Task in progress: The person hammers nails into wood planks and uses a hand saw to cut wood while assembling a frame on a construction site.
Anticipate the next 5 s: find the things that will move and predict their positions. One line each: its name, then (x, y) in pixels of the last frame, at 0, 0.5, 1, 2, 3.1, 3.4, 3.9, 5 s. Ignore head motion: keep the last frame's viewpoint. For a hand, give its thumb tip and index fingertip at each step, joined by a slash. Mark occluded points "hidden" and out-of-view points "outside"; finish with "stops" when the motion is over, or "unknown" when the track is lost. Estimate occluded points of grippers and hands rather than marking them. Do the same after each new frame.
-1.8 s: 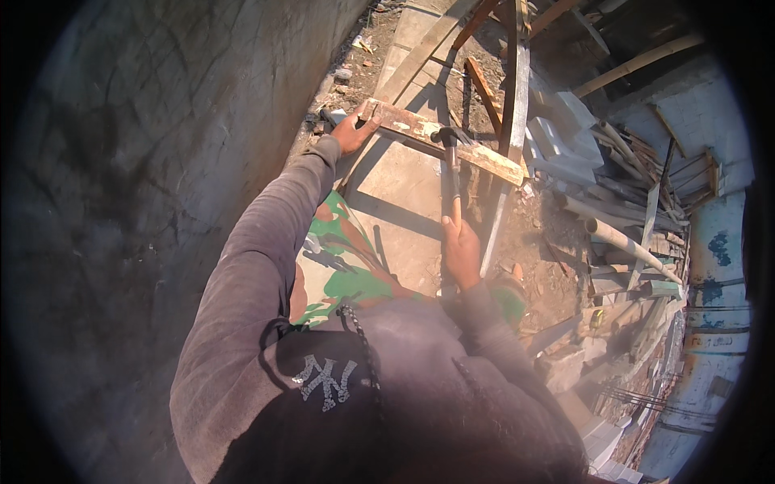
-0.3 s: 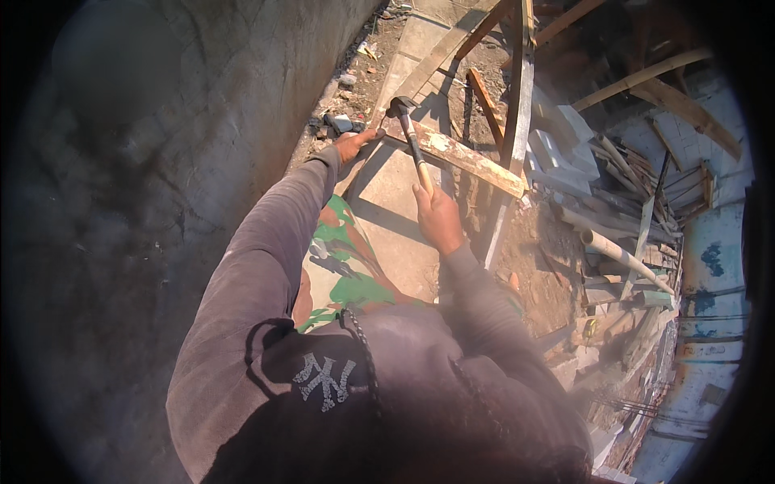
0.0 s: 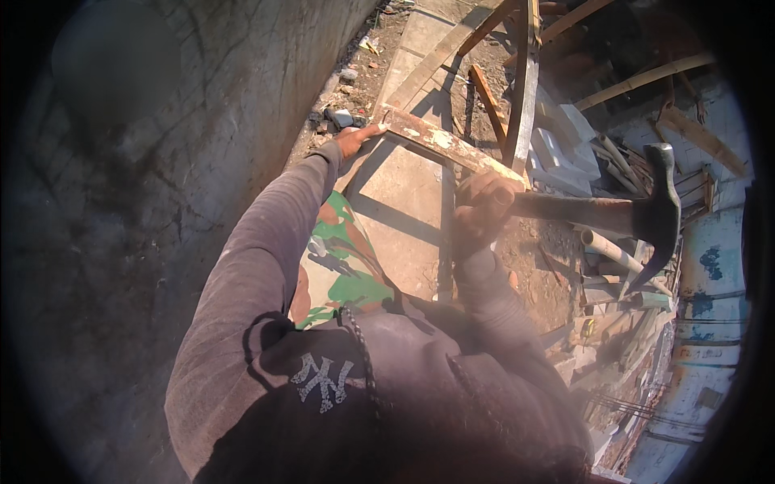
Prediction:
claw hammer: (587, 213) (490, 141) (416, 144) (434, 116) (498, 181) (411, 148) (430, 244) hidden
wooden A-frame: (470, 125) (469, 124) (469, 126) (461, 121) (458, 123) (459, 126) (447, 134) (472, 129)
left hand: (378, 130)/(379, 141) (380, 130)/(379, 141) (383, 136)/(378, 147) (352, 110)/(354, 108) (355, 103)/(354, 106) (349, 105)/(351, 114) (358, 125)/(351, 130) (358, 218)/(319, 215)
right hand: (497, 187)/(477, 193) (450, 176)/(450, 177) (423, 187)/(428, 195) (435, 168)/(440, 179) (443, 172)/(442, 180) (420, 192)/(426, 193) (427, 277)/(428, 290) outside

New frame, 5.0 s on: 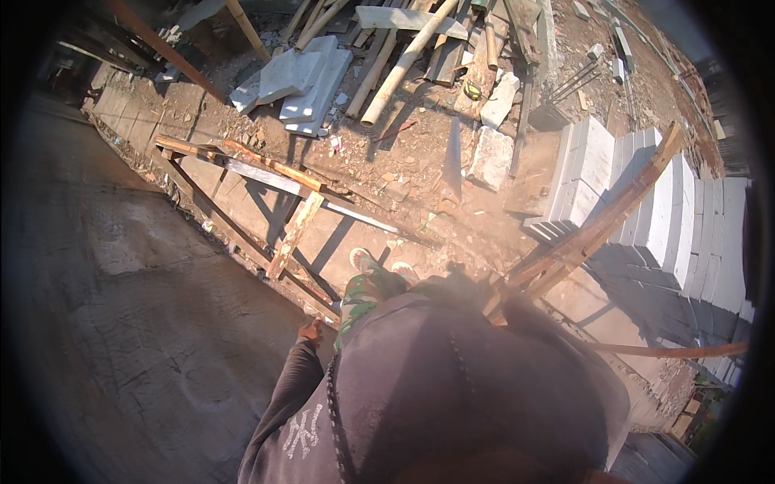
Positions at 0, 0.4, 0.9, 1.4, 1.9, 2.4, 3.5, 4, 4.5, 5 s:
claw hammer: hidden hidden (487, 199) (453, 98) (465, 75) (451, 107) outside (334, 15) (313, 29) (317, 53)
pale gray plank: (412, 21) (412, 21) (412, 21) (412, 21) (405, 20) outside (361, 5) (299, 69) (293, 71) (304, 74)
left hand: (320, 316)/(318, 322) (298, 262)/(302, 267) (320, 202)/(313, 206) (358, 52)/(339, 53) (367, 17)/(360, 19) outside (221, 25)/(246, 8) (210, 66)/(229, 52) (204, 73)/(225, 56) (213, 76)/(232, 59)
right hand: (494, 301)/(499, 300) (456, 275)/(458, 280) (481, 217)/(484, 220) (445, 114)/(446, 119) (456, 81)/(457, 87) (437, 125)/(438, 130) (403, 14)/(413, 21) (333, 65)/(344, 65) (297, 75)/(307, 66) (322, 98)/(331, 107)

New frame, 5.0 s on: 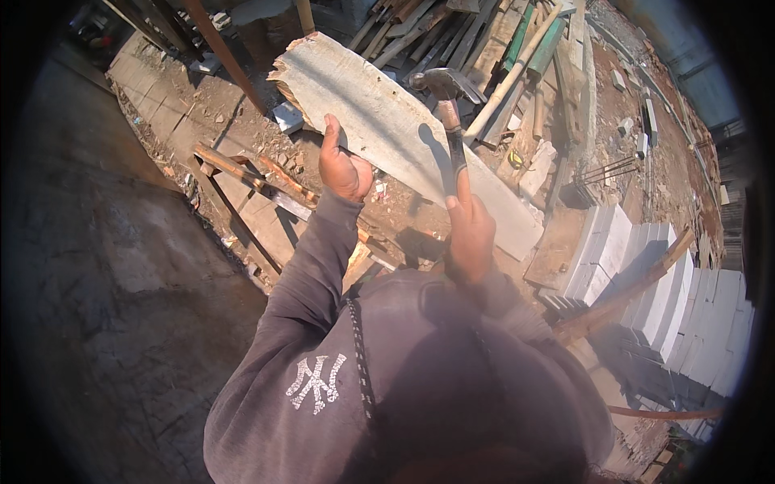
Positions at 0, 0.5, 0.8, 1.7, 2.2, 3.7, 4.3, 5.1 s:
claw hammer: (455, 143) (535, 218) (511, 244) (514, 212) (524, 215) (510, 240) (509, 245) (532, 100)
pale gray plank: (406, 136) (321, 178) (336, 165) (398, 20) (506, 15) stops
thick bamboo pole: (518, 68) (518, 68) (518, 68) (518, 68) (518, 68) (544, 82) (623, 85) (573, 64)
left hand: (326, 118)/(346, 100) (198, 164)/(203, 162) (215, 176)/(222, 171) (322, 0)/outside (426, 139)/(420, 146) (466, 152)/(472, 168) (507, 119)/(509, 137) (488, 151)/(478, 159)
right hand: (454, 199)/(454, 205) (521, 249)/(514, 258) (492, 267)/(491, 274) (504, 235)/(500, 247) (518, 227)/(515, 240) (501, 248)/(497, 259) (490, 250)/(483, 256) (532, 122)/(534, 131)

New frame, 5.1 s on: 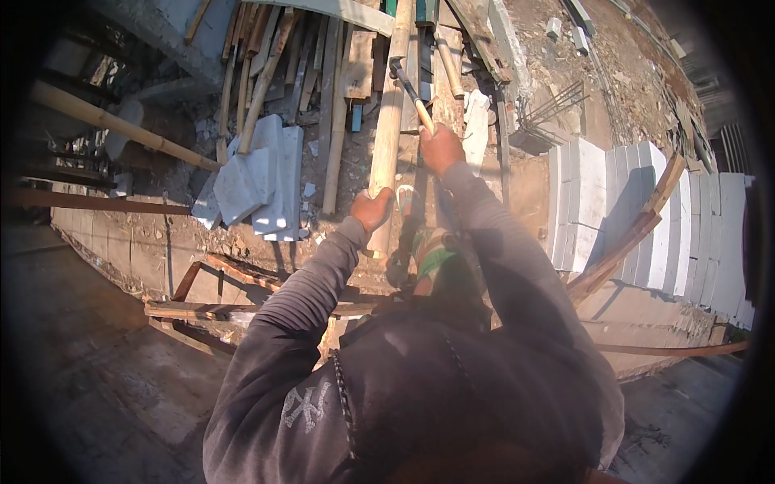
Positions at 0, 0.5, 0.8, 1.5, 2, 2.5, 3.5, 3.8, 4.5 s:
claw hammer: (413, 96) (438, 94) (453, 120) (418, 92) (415, 87) (428, 96) (434, 90) (433, 116) (437, 122)
thick bamboo pole: (391, 106) (386, 106) (368, 106) (374, 114) (377, 106) (381, 113) (383, 109) (386, 121) (386, 116)
left hand: (387, 191)/(383, 198) (374, 178)/(387, 194) (344, 175)/(367, 188) (361, 193)/(370, 208) (361, 192)/(371, 206) (365, 184)/(373, 202) (371, 167)/(380, 191) (372, 185)/(380, 205) (374, 178)/(366, 194)
right hand: (424, 129)/(433, 135) (438, 140)/(439, 144) (462, 146)/(471, 148) (447, 89)/(453, 85) (445, 84)/(452, 80) (459, 98)/(464, 94) (464, 89)/(468, 90) (466, 114)/(467, 114) (465, 139)/(475, 134)

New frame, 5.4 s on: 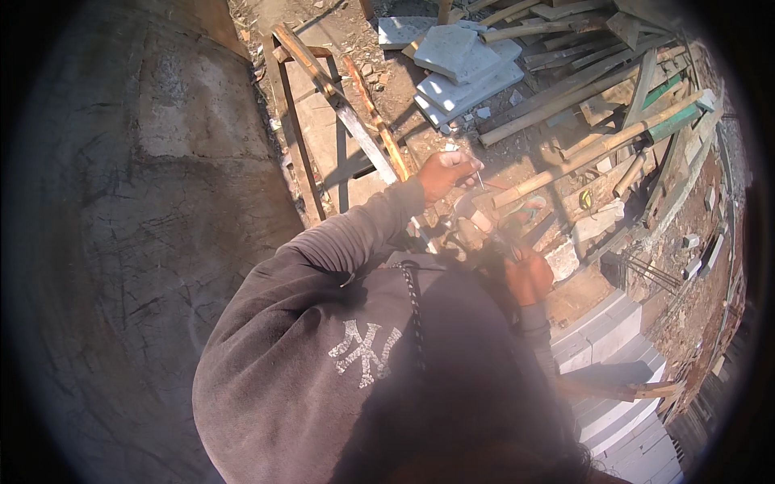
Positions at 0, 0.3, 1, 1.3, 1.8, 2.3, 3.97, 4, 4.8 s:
claw hammer: (494, 235) (454, 222) (444, 249) (443, 242) (497, 230) (467, 259) (563, 133) (560, 136) (452, 56)
metal nail: (478, 177) (425, 157) (381, 208) (390, 222) hidden hidden hidden hidden hidden
left hand: (477, 165)/(477, 173) (419, 166)/(423, 172) (380, 207)/(382, 211) (378, 219)/(385, 220) (353, 229)/(354, 225) (353, 224)/(353, 226) (358, 143)/(360, 149) (355, 146)/(357, 152) (326, 118)/(327, 134)
right hand: (506, 257)/(517, 252) (475, 249)/(485, 241) (446, 266)/(447, 262) (438, 275)/(439, 279) (492, 251)/(494, 255) (461, 284)/(462, 283) (557, 141)/(555, 148) (554, 145)/(554, 152) (527, 114)/(530, 117)

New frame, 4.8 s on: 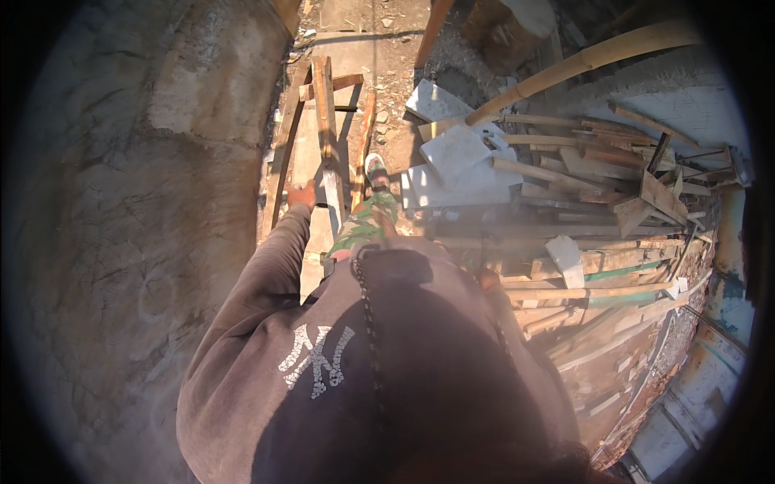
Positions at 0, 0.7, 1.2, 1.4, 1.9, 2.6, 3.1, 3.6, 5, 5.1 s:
claw hammer: (449, 184) (404, 92) (384, 122) (380, 121) (377, 132) (330, 135) (251, 146) (184, 226) (142, 358) (144, 365)
wooden A-frame: (315, 194) (322, 149) (324, 128) (325, 127) (321, 136) (279, 166) (205, 271) (219, 345) (172, 398) (179, 406)
left hand: (313, 181)/(309, 191) (336, 126)/(311, 135) (342, 123)/(320, 126) (340, 129)/(327, 135) (340, 141)/(329, 138) (277, 142)/(261, 148) (171, 312)/(165, 302) (175, 448)/(171, 433) (110, 399)/(102, 408) (108, 397)/(105, 402)
right hand: (474, 264)/(474, 267) (407, 89)/(406, 92) (384, 121)/(390, 130) (376, 125)/(383, 133) (371, 137)/(372, 143) (330, 113)/(328, 119) (233, 132)/(232, 140) (155, 231)/(155, 240) (140, 371)/(145, 379) (142, 379)/(147, 384)

